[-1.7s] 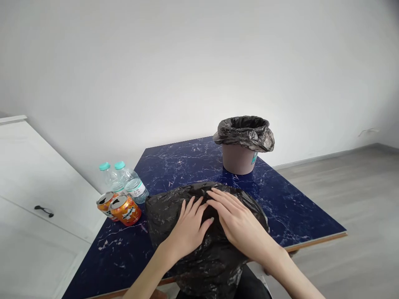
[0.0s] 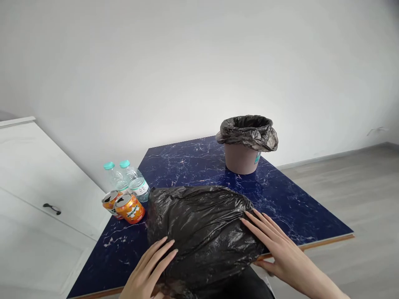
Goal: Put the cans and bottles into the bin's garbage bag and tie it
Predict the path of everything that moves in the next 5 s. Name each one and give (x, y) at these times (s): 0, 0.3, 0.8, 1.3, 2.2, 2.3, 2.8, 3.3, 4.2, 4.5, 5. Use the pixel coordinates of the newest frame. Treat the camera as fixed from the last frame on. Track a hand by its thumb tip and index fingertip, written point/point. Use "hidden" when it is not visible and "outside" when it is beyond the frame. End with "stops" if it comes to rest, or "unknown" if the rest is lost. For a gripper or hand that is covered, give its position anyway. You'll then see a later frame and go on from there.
loose black plastic bag: (206, 235) (211, 246) (209, 235) (207, 231) (205, 229) (205, 229) (202, 228) (204, 231) (217, 222) (233, 212) (243, 212)
left hand: (162, 277)/(178, 253) (156, 277)/(170, 272) (159, 230)/(154, 220) (198, 248)/(196, 221) (200, 233)/(200, 207) (195, 231)/(195, 207) (190, 229)/(190, 207) (175, 256)/(177, 235) (148, 260)/(165, 244) (196, 252)/(207, 238) (230, 216)/(231, 211)
right hand: (258, 254)/(243, 222) (272, 252)/(254, 248) (253, 221)/(253, 220) (255, 222)/(259, 205) (212, 236)/(210, 212) (212, 235)/(209, 211) (213, 232)/(207, 211) (221, 256)/(207, 215) (227, 230)/(217, 224) (250, 223)/(237, 217) (273, 222)/(264, 213)

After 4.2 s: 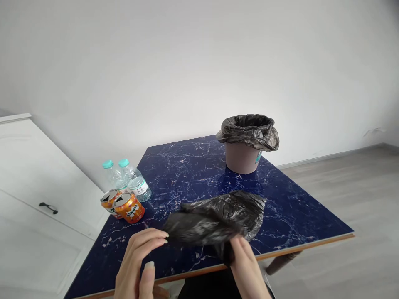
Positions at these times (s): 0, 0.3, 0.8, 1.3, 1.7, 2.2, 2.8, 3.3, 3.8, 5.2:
loose black plastic bag: (218, 221) (234, 211) (245, 211) (246, 211) (241, 213) (237, 214) (217, 203) (204, 194) (196, 178) (211, 163)
small mauve bin with black liner: (245, 145) (245, 145) (245, 145) (245, 145) (245, 145) (245, 145) (245, 145) (244, 143) (250, 149) (267, 159)
left hand: (149, 260)/(166, 244) (198, 252)/(209, 237) (231, 215)/(232, 211) (242, 224)/(252, 200) (240, 228)/(247, 200) (241, 229)/(245, 200) (222, 229)/(224, 206) (193, 218)/(194, 201) (196, 200)/(191, 188) (184, 189)/(184, 187)
right hand: (228, 229)/(218, 223) (251, 223)/(238, 216) (274, 221)/(265, 212) (227, 208)/(226, 188) (229, 206)/(229, 192) (228, 206)/(227, 193) (229, 197)/(223, 188) (251, 144)/(246, 143) (268, 143)/(265, 145) (207, 177)/(208, 171)

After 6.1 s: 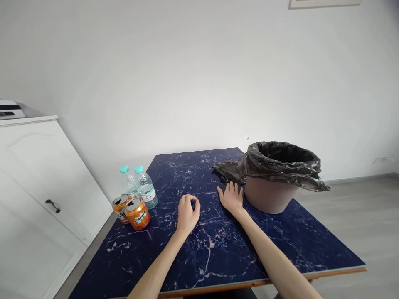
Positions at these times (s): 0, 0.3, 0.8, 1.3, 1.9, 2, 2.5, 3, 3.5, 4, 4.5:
left hand: (197, 201)/(197, 202) (197, 203)/(198, 202) (197, 205)/(198, 203) (197, 205)/(199, 203) (198, 204)/(200, 203) (199, 204)/(201, 204) (200, 206)/(203, 206) (201, 207)/(204, 207) stops
right hand: (219, 188)/(229, 184) (221, 188)/(232, 184) (220, 183)/(226, 178) (216, 185)/(224, 176) (207, 199)/(206, 190) stops

